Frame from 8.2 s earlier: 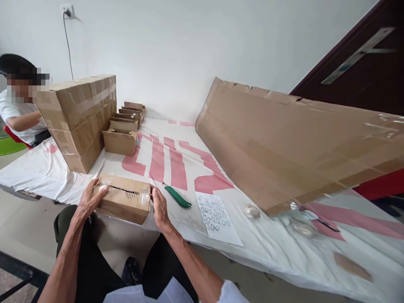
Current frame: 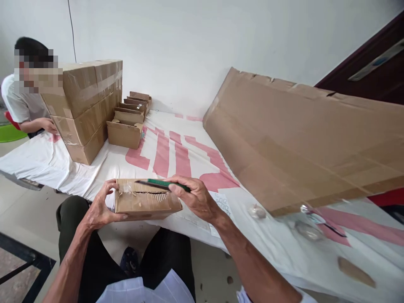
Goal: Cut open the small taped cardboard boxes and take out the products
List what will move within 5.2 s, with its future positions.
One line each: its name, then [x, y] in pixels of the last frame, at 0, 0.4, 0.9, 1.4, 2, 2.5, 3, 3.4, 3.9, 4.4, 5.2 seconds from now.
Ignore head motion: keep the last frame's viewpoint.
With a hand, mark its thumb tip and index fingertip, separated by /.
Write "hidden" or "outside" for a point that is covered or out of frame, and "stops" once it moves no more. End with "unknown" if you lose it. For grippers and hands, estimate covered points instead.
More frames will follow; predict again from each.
small taped cardboard box: [146, 199] [145, 200] [149, 201] [144, 197] [142, 198] [142, 199] [142, 199] [141, 201] [144, 197] [140, 196] [137, 195]
green utility knife: [164, 184] [152, 191] [147, 191] [193, 174] [168, 188] [198, 185] [202, 182] [154, 195] [189, 180] [178, 193] [178, 193]
left hand: [126, 216]/[119, 192] [127, 219]/[123, 193] [126, 219]/[124, 194] [119, 218]/[120, 191] [120, 218]/[121, 194] [118, 218]/[119, 193] [116, 218]/[118, 193] [120, 221]/[124, 190] [119, 219]/[120, 182] [119, 214]/[117, 183] [118, 209]/[115, 179]
right hand: [168, 183]/[163, 184] [152, 190]/[148, 193] [147, 190]/[150, 196] [194, 177]/[190, 179] [170, 189]/[168, 192] [194, 184]/[189, 186] [205, 182]/[199, 183] [156, 197]/[149, 195] [185, 180]/[180, 180] [175, 184]/[172, 184] [159, 190]/[156, 189]

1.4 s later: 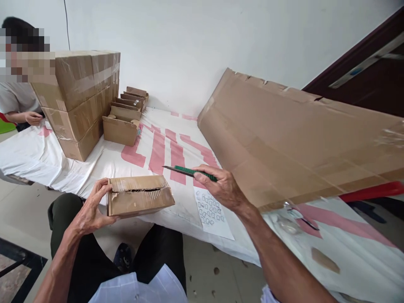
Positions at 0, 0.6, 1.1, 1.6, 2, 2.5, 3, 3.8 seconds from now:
green utility knife: [191, 173] [165, 186] [194, 183] [198, 180] [152, 193] [186, 178] [174, 190] [174, 190]
left hand: [114, 216]/[116, 189] [115, 216]/[117, 191] [114, 216]/[115, 191] [112, 216]/[114, 190] [115, 219]/[121, 188] [115, 217]/[116, 179] [115, 212]/[112, 180] [114, 207]/[111, 176]
right hand: [191, 175]/[187, 177] [167, 187]/[164, 190] [191, 182]/[186, 184] [201, 180]/[195, 181] [153, 195]/[146, 193] [182, 179]/[177, 178] [171, 182]/[168, 182] [156, 187]/[153, 186]

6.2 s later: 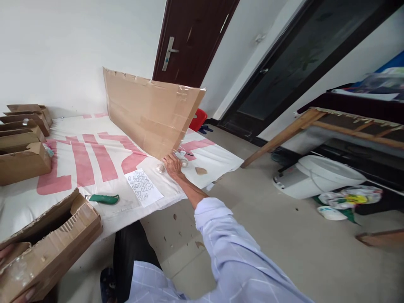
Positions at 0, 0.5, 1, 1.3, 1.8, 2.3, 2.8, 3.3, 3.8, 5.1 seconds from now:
small taped cardboard box: hidden [55, 247] [59, 247] [59, 247] [60, 249] [54, 253] [58, 260] [57, 261] [62, 254] [66, 244]
crumpled tape wad: [161, 168] [161, 172] [161, 176] [159, 176] [147, 186] stops
right hand: [163, 160]/[162, 164] [156, 170]/[156, 173] [160, 175]/[157, 174] [157, 173]/[155, 171] [111, 192]/[107, 188] [96, 225]/[93, 227] [105, 238]/[98, 250] [95, 253]/[99, 251] [80, 247]/[80, 241] [88, 215]/[90, 220]

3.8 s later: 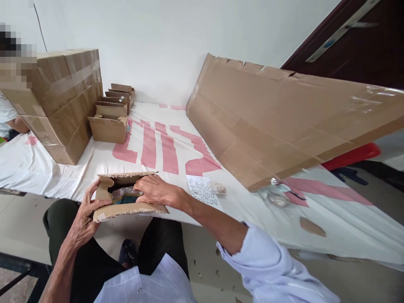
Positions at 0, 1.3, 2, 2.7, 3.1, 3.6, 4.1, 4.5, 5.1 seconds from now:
small taped cardboard box: [128, 196] [134, 192] [136, 192] [138, 193] [137, 192] [138, 191] [140, 175] [141, 181] [138, 182]
blue snack packet: [127, 197] [127, 197] [127, 197] [129, 195] [132, 195] [131, 194] [137, 189] [142, 186] [164, 179]
left hand: [105, 212]/[114, 203] [109, 206]/[115, 203] [110, 207]/[119, 204] [109, 208]/[117, 205] [112, 208]/[119, 206] [109, 207]/[120, 203] [100, 188]/[116, 177] [103, 187]/[118, 179] [101, 189]/[115, 180]
right hand: [138, 200]/[138, 197] [153, 181]/[154, 186] [135, 189]/[141, 190] [140, 189]/[143, 192] [142, 183]/[144, 189] [140, 186]/[144, 192] unknown

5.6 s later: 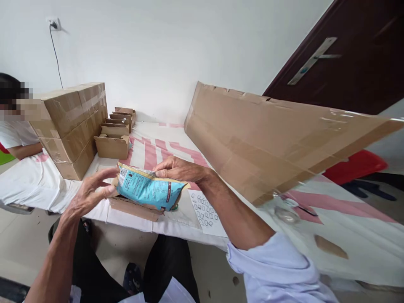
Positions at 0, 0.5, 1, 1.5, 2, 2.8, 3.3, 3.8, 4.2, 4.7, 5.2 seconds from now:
small taped cardboard box: [136, 205] [136, 205] [136, 205] [136, 205] [136, 205] [136, 205] [153, 194] [135, 196] [127, 198] [117, 201] [109, 202]
blue snack packet: [150, 189] [124, 157] [122, 145] [121, 161] [120, 150] [217, 176] [197, 177] [156, 166] [135, 167] [124, 169] hidden
left hand: [114, 186]/[118, 173] [112, 161]/[106, 158] [114, 154]/[110, 147] [115, 164]/[112, 162] [113, 154]/[107, 151] [115, 194]/[114, 185] [115, 203]/[115, 204] [108, 214]/[114, 213] [105, 220]/[112, 220] [94, 222]/[102, 223] [87, 224]/[95, 223]
right hand: [152, 178]/[155, 185] [151, 148]/[135, 159] [137, 142]/[135, 146] [130, 159]/[132, 162] [131, 148]/[133, 151] [223, 187]/[223, 189] [202, 189]/[202, 191] [162, 175]/[163, 178] [143, 171]/[145, 172] [131, 173]/[134, 175] unknown

